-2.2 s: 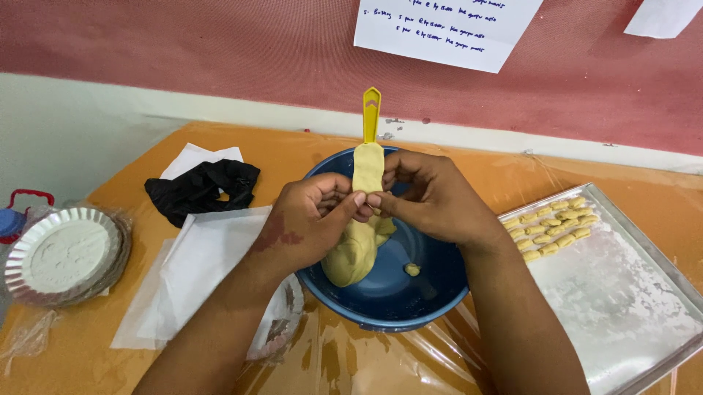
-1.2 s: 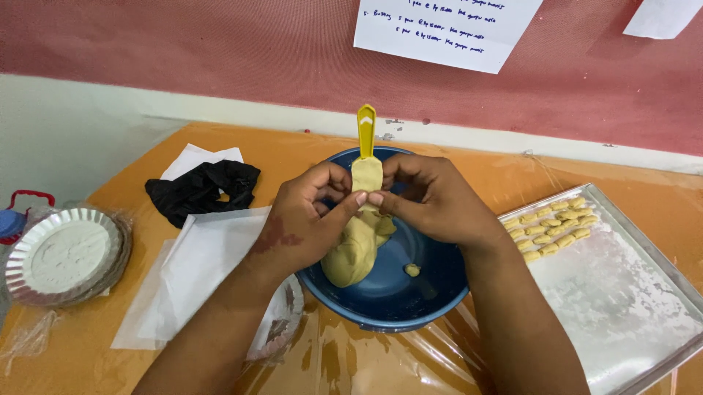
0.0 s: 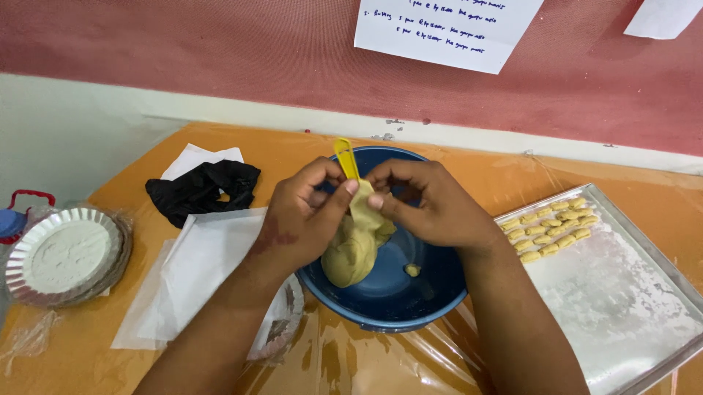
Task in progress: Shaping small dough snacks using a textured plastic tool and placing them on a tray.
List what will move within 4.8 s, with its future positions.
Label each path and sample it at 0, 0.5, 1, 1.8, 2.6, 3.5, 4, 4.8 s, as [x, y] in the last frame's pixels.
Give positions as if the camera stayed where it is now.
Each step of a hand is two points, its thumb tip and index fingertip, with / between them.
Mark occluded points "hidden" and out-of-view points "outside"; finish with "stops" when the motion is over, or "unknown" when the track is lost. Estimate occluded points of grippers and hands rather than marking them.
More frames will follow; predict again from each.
yellow ridged plastic paddle: [353, 176] [333, 177] [368, 175] [378, 196] [378, 197] [378, 192] [371, 208] [365, 215]
small piece of dough: [364, 202] [365, 176] [376, 151] [391, 178] [398, 183] [393, 168] [381, 176] [370, 181]
left hand: [352, 185]/[349, 191] [332, 174]/[335, 176] [358, 191]/[358, 186] [365, 212]/[371, 199] [365, 211]/[371, 196] [373, 212]/[373, 198] [366, 206]/[365, 193] [356, 196]/[353, 202]
right hand: [368, 197]/[363, 191] [370, 190]/[359, 154] [408, 150]/[395, 124] [406, 149]/[399, 158] [440, 146]/[376, 163] [377, 188]/[377, 189] [383, 184]/[376, 185] [372, 199]/[360, 191]

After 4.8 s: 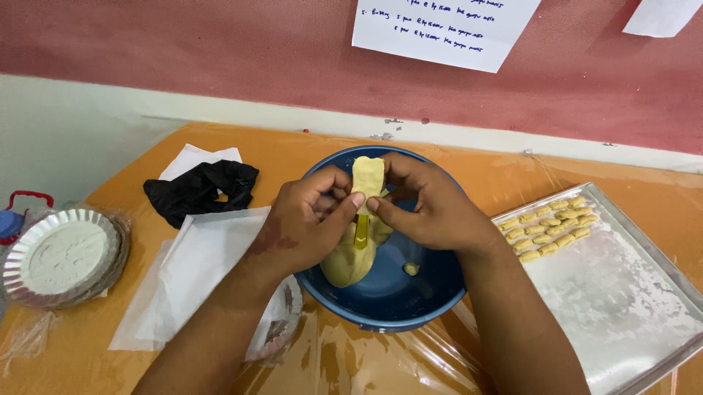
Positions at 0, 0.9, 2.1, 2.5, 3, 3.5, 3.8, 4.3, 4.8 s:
yellow ridged plastic paddle: [364, 215] [368, 227] [367, 233] [366, 233] [370, 214] [365, 217] [366, 224] [371, 209] [368, 189]
small piece of dough: [368, 180] [367, 199] [366, 205] [366, 202] [371, 182] [362, 185] [366, 194] [373, 174] [372, 155]
left hand: [354, 195]/[351, 202] [353, 193]/[354, 193] [350, 196]/[355, 197] [353, 200]/[353, 198] [360, 197]/[360, 206] [355, 192]/[355, 203] [362, 197]/[358, 199] [363, 201]/[359, 194] [364, 210]/[363, 210]
right hand: [370, 198]/[358, 191] [374, 194]/[362, 192] [374, 187]/[362, 197] [371, 187]/[360, 195] [394, 162]/[370, 170] [374, 199]/[370, 201] [374, 189]/[371, 197] [378, 189]/[375, 186] [368, 203]/[364, 161]

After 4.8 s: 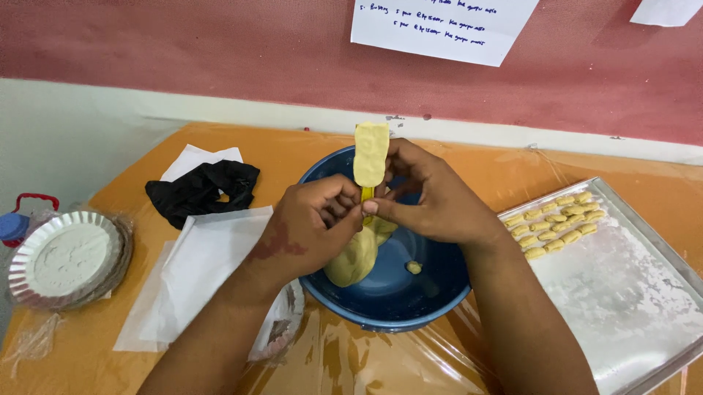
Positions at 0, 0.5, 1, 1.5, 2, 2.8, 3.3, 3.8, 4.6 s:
yellow ridged plastic paddle: [368, 188] [370, 190] [375, 194] [379, 194] [382, 191] [383, 187] [379, 182] [382, 184] [375, 175]
small piece of dough: [371, 154] [371, 152] [383, 159] [389, 159] [392, 156] [391, 151] [391, 141] [396, 139] [656, 71]
left hand: [364, 209]/[363, 209] [368, 215]/[364, 216] [371, 223]/[367, 224] [373, 229]/[366, 230] [371, 230]/[367, 232] [372, 232]/[368, 232] [370, 224]/[366, 227] [372, 227]/[366, 228] [373, 215]/[365, 222]
right hand: [368, 202]/[363, 159] [373, 177]/[374, 143] [376, 176]/[390, 117] [382, 169]/[395, 116] [387, 164]/[400, 114] [402, 144]/[404, 139] [389, 157]/[396, 131] [392, 156]/[398, 127] [669, 63]/[659, 50]

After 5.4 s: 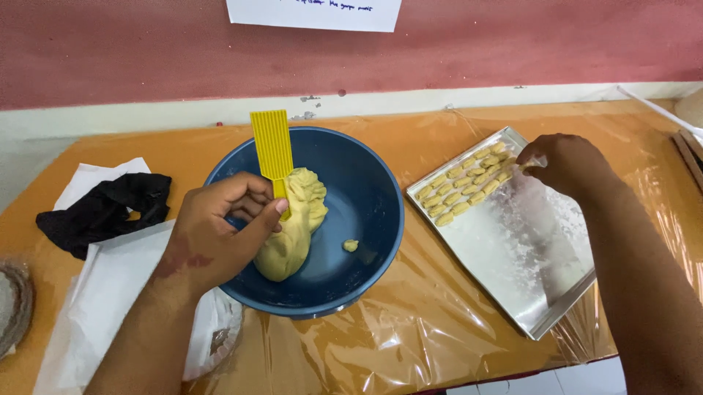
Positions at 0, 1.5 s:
left hand: [283, 205]/[281, 208] [278, 200]/[276, 184]
right hand: [527, 173]/[519, 163] [494, 154]/[500, 143]

